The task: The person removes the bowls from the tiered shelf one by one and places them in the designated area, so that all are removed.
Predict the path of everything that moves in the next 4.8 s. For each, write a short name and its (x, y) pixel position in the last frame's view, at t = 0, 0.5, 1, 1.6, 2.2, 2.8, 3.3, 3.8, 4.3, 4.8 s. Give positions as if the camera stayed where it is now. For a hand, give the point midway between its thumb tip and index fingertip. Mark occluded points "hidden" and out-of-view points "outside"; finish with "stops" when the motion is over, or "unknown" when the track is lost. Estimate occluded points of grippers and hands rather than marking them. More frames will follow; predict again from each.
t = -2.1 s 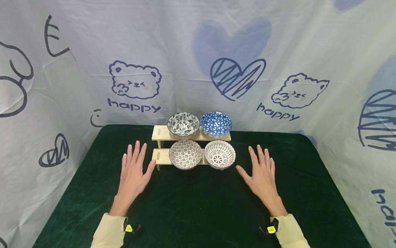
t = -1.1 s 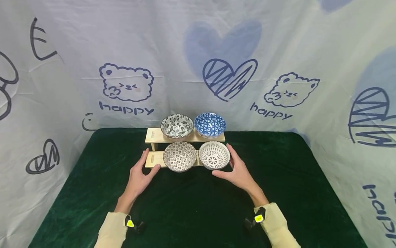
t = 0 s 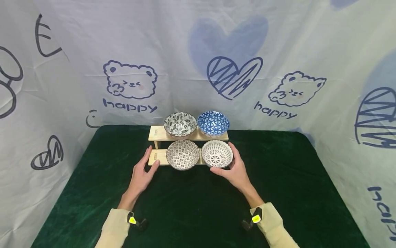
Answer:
white bowl with radial pattern: (217, 154) (217, 154) (217, 155) (218, 155) (226, 157) (239, 156) (245, 151) (246, 145) stops
right hand: (219, 153) (219, 153) (218, 153) (219, 153) (227, 155) (239, 155) (244, 150) (245, 144) stops

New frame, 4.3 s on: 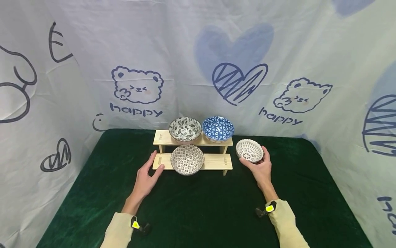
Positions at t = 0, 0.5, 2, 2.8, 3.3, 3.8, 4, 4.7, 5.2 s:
right hand: (249, 150) (248, 150) (253, 148) (250, 146) (237, 157) (218, 161) (211, 162) (195, 158) (190, 156)

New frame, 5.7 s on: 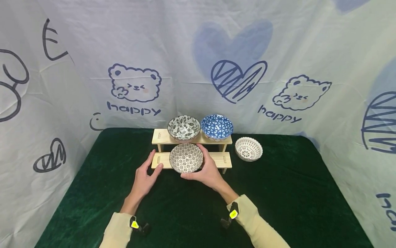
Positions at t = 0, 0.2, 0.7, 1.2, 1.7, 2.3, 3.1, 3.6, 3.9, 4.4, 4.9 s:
brown checkered bowl: (186, 158) (187, 158) (189, 160) (195, 162) (195, 164) (201, 165) (223, 161) (237, 157) (244, 154) (259, 149) (275, 146)
right hand: (189, 156) (189, 156) (192, 158) (197, 159) (198, 161) (203, 162) (224, 159) (237, 155) (244, 153) (256, 148) (272, 147)

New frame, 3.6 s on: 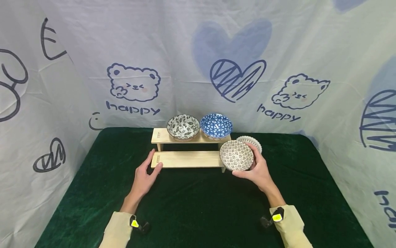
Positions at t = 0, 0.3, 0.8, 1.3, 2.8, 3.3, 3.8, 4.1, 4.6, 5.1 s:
brown checkered bowl: (236, 156) (243, 153) (258, 148) (275, 145) (279, 149) stops
right hand: (236, 154) (243, 152) (256, 147) (271, 145) (277, 150) (277, 150) (279, 149) (281, 148) (278, 143) (261, 144)

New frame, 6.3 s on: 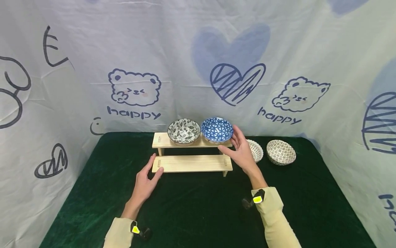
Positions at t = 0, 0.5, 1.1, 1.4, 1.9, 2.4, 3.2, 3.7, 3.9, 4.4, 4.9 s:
blue patterned bowl: (217, 130) (217, 130) (217, 130) (218, 130) (219, 129) (221, 131) (233, 139) (241, 144) (246, 147) (253, 159) (258, 170)
right hand: (224, 135) (219, 130) (218, 129) (218, 130) (219, 130) (221, 131) (232, 138) (241, 143) (245, 147) (252, 157) (257, 167)

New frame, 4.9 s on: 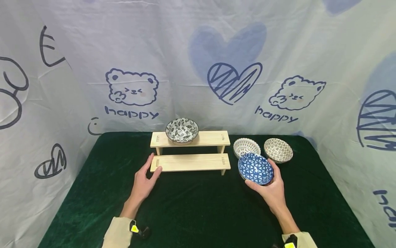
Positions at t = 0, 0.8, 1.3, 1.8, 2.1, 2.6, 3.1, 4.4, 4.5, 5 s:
blue patterned bowl: (256, 169) (255, 175) stops
right hand: (255, 166) (253, 172) (253, 174) (253, 174) (253, 174) (256, 171) (250, 163) (198, 140) (195, 138) (190, 133)

